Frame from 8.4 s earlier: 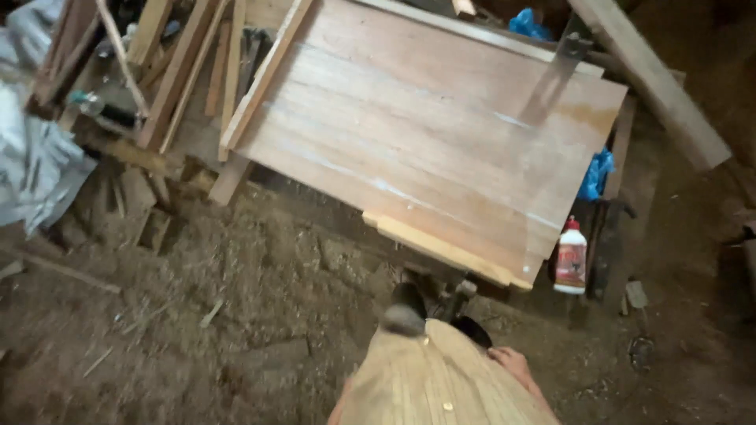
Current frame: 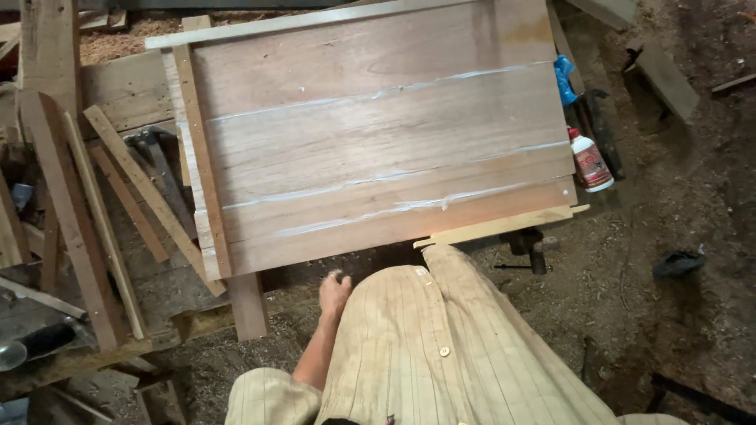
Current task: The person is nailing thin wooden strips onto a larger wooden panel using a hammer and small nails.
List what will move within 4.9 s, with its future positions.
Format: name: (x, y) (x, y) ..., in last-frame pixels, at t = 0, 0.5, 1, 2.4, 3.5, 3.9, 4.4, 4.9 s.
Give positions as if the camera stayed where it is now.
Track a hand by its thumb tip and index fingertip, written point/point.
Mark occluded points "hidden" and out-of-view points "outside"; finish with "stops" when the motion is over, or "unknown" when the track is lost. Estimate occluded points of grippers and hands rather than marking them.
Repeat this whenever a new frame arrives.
claw hammer with dark handle: (604, 132) (604, 132) (604, 132) (604, 132) (447, 160) (455, 161) (475, 69) (428, 72)
left hand: (349, 277)/(344, 272) (370, 198)/(345, 185) (479, 145)/(464, 126) (501, 117)/(484, 96) (388, 127)/(369, 118) stops

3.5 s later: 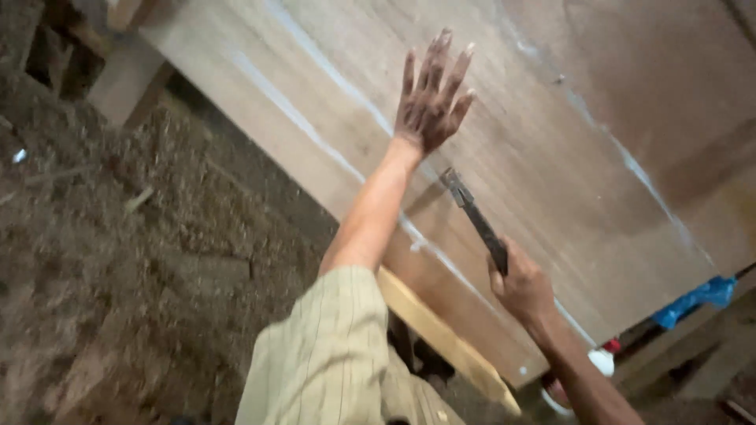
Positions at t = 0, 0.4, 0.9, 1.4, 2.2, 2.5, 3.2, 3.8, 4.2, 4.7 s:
claw hammer with dark handle: (475, 216) (478, 228) (654, 185) (605, 104) (563, 75) (607, 54) outside (700, 378) outside outside
thin brown wooden strip with nail holes: (673, 334) (673, 334) (673, 334) (673, 334) (673, 334) (673, 334) (673, 334) (673, 334) (673, 334) (738, 360)
left hand: (474, 101)/(470, 61) (474, 104)/(467, 60) (476, 109)/(469, 58) (475, 109)/(468, 53) (481, 114)/(472, 54) (480, 112)/(471, 52) (475, 118)/(469, 57) (476, 116)/(468, 57) (570, 260)/(575, 251) (677, 395)/(707, 371)
right hand: (494, 273)/(501, 247) (491, 269)/(500, 250) (562, 226)/(580, 235) (594, 153)/(606, 160) (569, 128)/(582, 125) (602, 107)/(615, 106) (737, 180)/(735, 189) (651, 375)/(652, 373) outside unknown

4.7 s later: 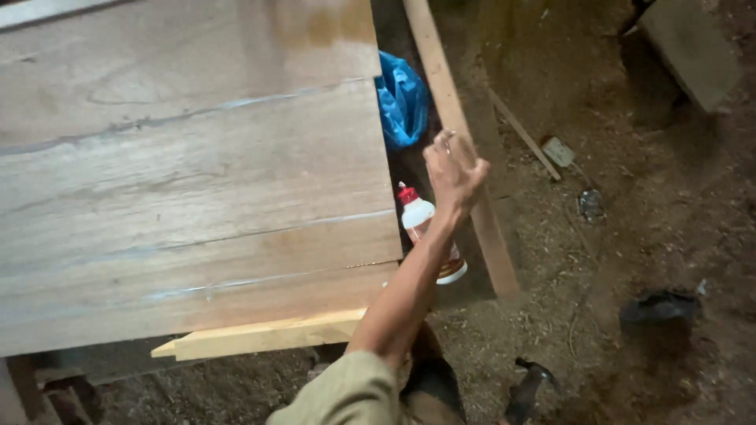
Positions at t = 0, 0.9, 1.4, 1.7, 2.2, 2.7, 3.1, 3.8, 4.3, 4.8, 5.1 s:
claw hammer with dark handle: (507, 365) (489, 386) (522, 394) (576, 355) (613, 323) (596, 287) (617, 253) (649, 198) (649, 183) (571, 52) (400, 17)
thin brown wooden strip with nail holes: (446, 100) (338, 135) stops
blue plastic bag: (402, 100) (402, 100) (402, 100) (402, 100) (402, 100) (425, 116) (410, 117) (426, 125) stops
left hand: (476, 167)/(446, 132) (357, 187)/(344, 169) (404, 199)/(401, 190) (413, 169)/(420, 166) (438, 165)/(434, 152) (448, 157)/(446, 144) (442, 153)/(404, 121) (438, 48)/(433, 36) outside (339, 68)/(332, 70) (322, 63)/(295, 61)

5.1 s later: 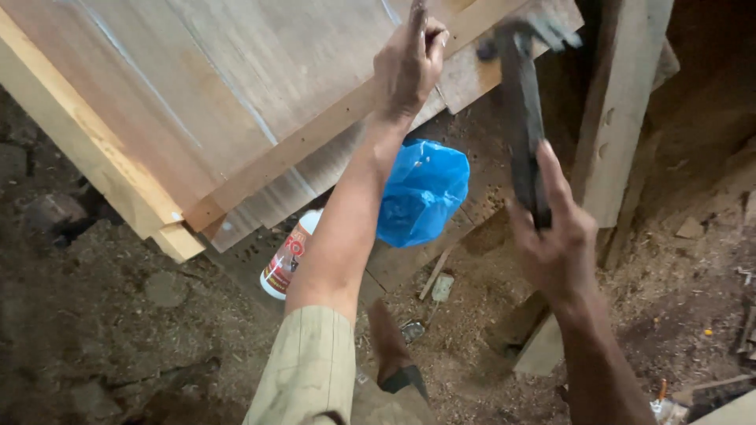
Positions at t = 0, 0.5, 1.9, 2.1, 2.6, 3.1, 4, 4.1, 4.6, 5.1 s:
claw hammer with dark handle: (523, 118) (566, 60) (616, 280) (570, 311) (536, 311) (547, 247) (531, 259) (524, 254) (515, 253) (510, 251)
blue plastic bag: (422, 192) (422, 192) (422, 192) (422, 192) (422, 192) (422, 192) (372, 228) (373, 227) (374, 216) (375, 233)
left hand: (441, 33)/outside (430, 41)/outside (475, 130)/(477, 122) (458, 166)/(461, 148) (446, 167)/(438, 164) (431, 162)/(421, 146) (364, 263)/(369, 252) (369, 263)/(370, 242) (371, 227)/(379, 226) (378, 248)/(373, 248)
right hand: (516, 203)/(553, 153) (521, 123)/(561, 77) (577, 309)/(575, 316) (554, 343)/(556, 356) (531, 351)/(533, 354) (546, 302)/(548, 302) (526, 306)/(532, 309) (522, 304)/(530, 307) (513, 303)/(521, 305) (511, 303)/(518, 302)

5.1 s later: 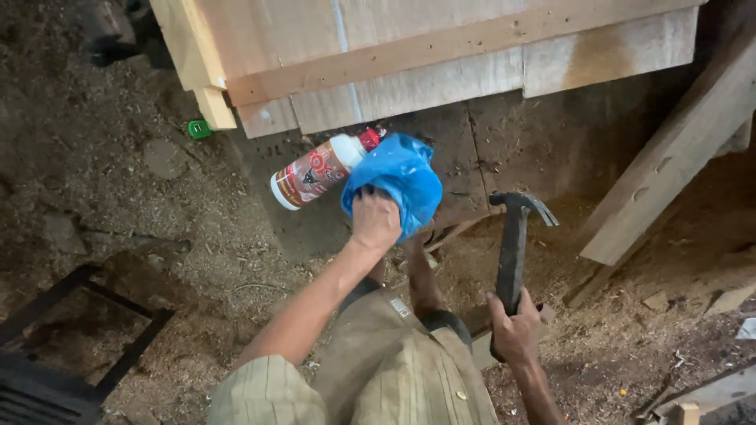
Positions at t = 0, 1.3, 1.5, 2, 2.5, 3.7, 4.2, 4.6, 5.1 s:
claw hammer with dark handle: (512, 253) (506, 246) (508, 241) (515, 241) (511, 242) (514, 244) (554, 218) (545, 209) (469, 146)
blue plastic bag: (396, 185) (383, 198) (381, 194) (382, 202) (392, 212) stops
bunch of small nails: hidden hidden hidden hidden (359, 229) outside stops
single small nail: hidden hidden hidden hidden hidden hidden (485, 233) (483, 256) (357, 56)
left hand: (394, 200)/(389, 198) (383, 193)/(371, 188) (392, 189)/(390, 199) (389, 193)/(385, 199) (370, 229)/(369, 225) outside (477, 216)/(477, 222) (482, 262)/(483, 256) (360, 58)/(308, 21)
right hand: (491, 297)/(497, 299) (487, 289)/(494, 293) (488, 285)/(495, 287) (494, 283)/(500, 285) (489, 285)/(496, 289) (493, 283)/(498, 289) (501, 260)/(509, 259) (490, 256)/(502, 247) (471, 211)/(497, 155)

